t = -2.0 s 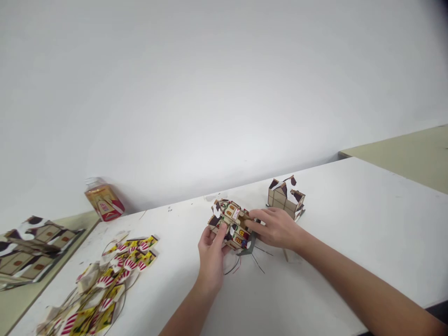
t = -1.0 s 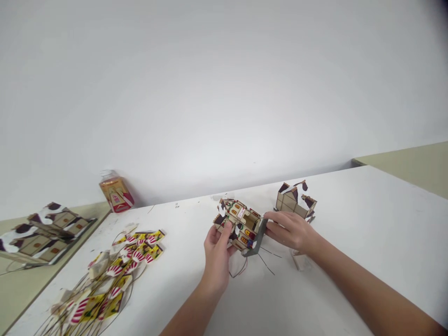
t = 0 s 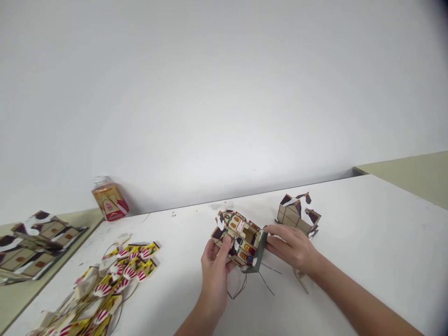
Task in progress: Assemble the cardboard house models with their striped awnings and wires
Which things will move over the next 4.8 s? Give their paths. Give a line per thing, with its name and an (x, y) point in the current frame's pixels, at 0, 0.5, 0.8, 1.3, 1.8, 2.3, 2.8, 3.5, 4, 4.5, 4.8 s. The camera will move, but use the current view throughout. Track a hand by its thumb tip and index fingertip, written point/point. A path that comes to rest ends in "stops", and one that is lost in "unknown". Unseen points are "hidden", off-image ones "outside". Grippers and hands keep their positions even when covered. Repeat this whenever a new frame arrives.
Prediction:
cardboard house model with snowy roof: (241, 240) (237, 236) (231, 232) (227, 228) (225, 228) (226, 227) (225, 225) (225, 225) (222, 224) (219, 224) (213, 222)
striped awning piece with wire: (301, 275) (297, 271) hidden hidden hidden hidden hidden (260, 236) (261, 239) (263, 242) (260, 237)
left hand: (230, 236)/(229, 233) (226, 233)/(223, 228) (219, 230)/(219, 226) (215, 227)/(216, 224) (215, 227)/(215, 224) (214, 227)/(212, 225) (215, 228)/(212, 226) (214, 227)/(212, 224) (213, 225)/(212, 222) (208, 225)/(209, 222) (203, 224)/(204, 220)
right hand: (268, 240)/(270, 242) (265, 240)/(268, 244) (261, 246)/(265, 252) (253, 266)/(262, 271) (253, 261)/(260, 266) (252, 263)/(257, 265) (252, 258)/(256, 260) (255, 251)/(248, 253) (255, 262)/(245, 249) (263, 248)/(262, 239) (261, 243)/(260, 229)

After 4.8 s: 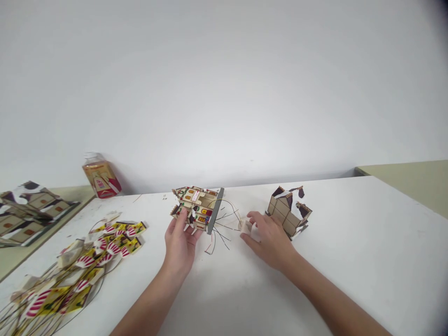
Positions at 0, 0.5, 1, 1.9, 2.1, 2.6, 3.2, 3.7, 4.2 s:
cardboard house model with snowy roof: (199, 208) (198, 208) (199, 208) (205, 208) (211, 210) (205, 209) (216, 215) (218, 222) (220, 222)
striped awning piece with wire: (246, 227) (248, 235) (247, 233) (248, 223) (251, 225) (258, 242) (253, 234) (248, 226) (244, 223)
left hand: (188, 208)/(190, 205) (188, 209)/(190, 206) (188, 209)/(190, 206) (194, 210)/(193, 208) (199, 213)/(196, 210) (196, 213)/(193, 213) (203, 221)/(198, 211) (209, 223)/(204, 212) (214, 225)/(207, 214)
right hand: (246, 233)/(248, 220) (247, 237)/(246, 220) (245, 236)/(244, 213) (247, 227)/(249, 220) (251, 227)/(248, 220) (256, 250)/(250, 238) (253, 226)/(250, 240) (249, 221)/(246, 217) (241, 233)/(242, 216)

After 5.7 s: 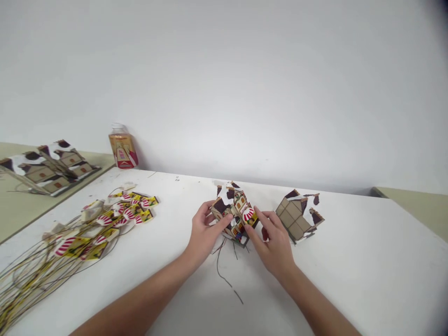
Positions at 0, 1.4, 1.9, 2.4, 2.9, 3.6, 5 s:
striped awning piece with wire: (250, 217) (250, 217) (250, 218) (249, 220) (246, 221) (249, 217) (238, 231)
left hand: (231, 214)/(222, 203) (232, 213)/(222, 203) (234, 216)/(223, 205) (233, 218)/(224, 207) (235, 220)/(223, 206) (231, 217)/(223, 204) (238, 239)/(228, 201)
right hand: (251, 225)/(253, 206) (248, 224)/(249, 210) (251, 224)/(250, 213) (250, 227)/(249, 217) (248, 226)/(245, 220) (250, 224)/(248, 218) (241, 240)/(247, 209)

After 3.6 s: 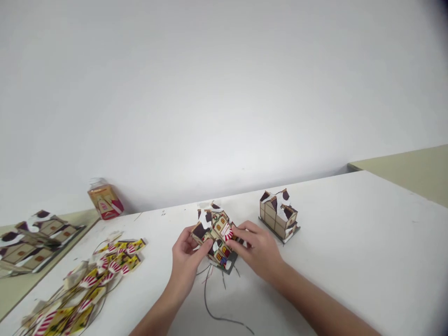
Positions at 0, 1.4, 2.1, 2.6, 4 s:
cardboard house model with snowy roof: (216, 237) (212, 245) (211, 245) (207, 261) hidden
striped awning piece with wire: (229, 234) (220, 253) (219, 255) (224, 257) hidden
left hand: (210, 240)/(204, 229) (217, 261)/(206, 224) (217, 256)/(206, 226) (193, 256)/(214, 240) unknown
right hand: (230, 242)/(229, 236) (223, 262)/(225, 227) (221, 263)/(226, 227) (224, 260)/(215, 245) (234, 239)/(222, 240)

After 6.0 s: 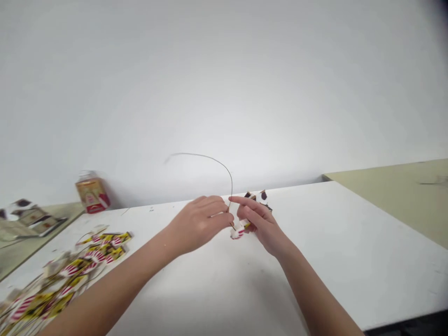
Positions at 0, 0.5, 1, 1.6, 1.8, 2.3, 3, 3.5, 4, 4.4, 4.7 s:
cardboard house model with snowy roof: (258, 202) (258, 202) (260, 213) (239, 214) (239, 214) (206, 226) (203, 227) (202, 227) (203, 229) stops
striped awning piece with wire: (241, 230) (264, 256) (297, 221) (305, 227) (300, 228) (281, 230) (274, 230) (272, 232) (271, 235) (275, 234) (275, 235)
left hand: (226, 219)/(229, 224) (261, 242)/(260, 244) (270, 217)/(282, 206) (245, 230)/(225, 198) (242, 225)/(231, 206) (201, 231)/(202, 225) (201, 234)/(200, 224) (201, 235)/(199, 225) (203, 240)/(199, 227) (205, 238)/(205, 228) (204, 237)/(205, 227)
right hand: (243, 208)/(230, 203) (288, 183)/(283, 189) (323, 176)/(315, 179) (273, 187)/(265, 191) (263, 192)/(259, 195) (234, 217)/(233, 220) (232, 224)/(231, 224) (230, 226)/(228, 226) (227, 233)/(221, 231) (231, 242)/(221, 240) (221, 256)/(222, 244)

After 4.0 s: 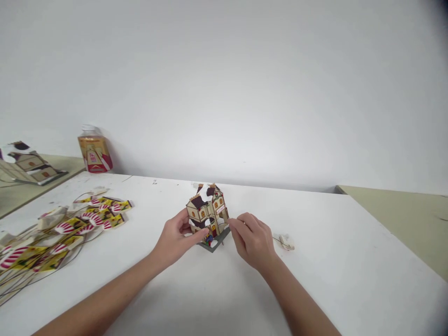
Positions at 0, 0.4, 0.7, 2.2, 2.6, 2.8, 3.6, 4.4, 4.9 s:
cardboard house model with snowy roof: (209, 217) (218, 219) (217, 219) (197, 202) (185, 198) (188, 197) (207, 214) (206, 215) (203, 211)
striped awning piece with wire: (286, 242) (288, 241) (288, 241) hidden (198, 181) (202, 181) (232, 212) (232, 220) (232, 215)
left hand: (208, 228)/(205, 213) (212, 227)/(210, 215) (211, 226)/(210, 214) (190, 203)/(194, 203) (178, 198)/(183, 199) (180, 199)/(186, 198) (201, 222)/(204, 205) (205, 222)/(206, 208) (203, 218)/(202, 205)
right hand: (235, 227)/(229, 224) (237, 236)/(226, 232) (224, 249)/(227, 237) (251, 226)/(253, 224) (252, 230)/(252, 224) (247, 229)/(243, 225) (240, 215)/(238, 207) (239, 223)/(234, 211) (235, 224)/(237, 212)

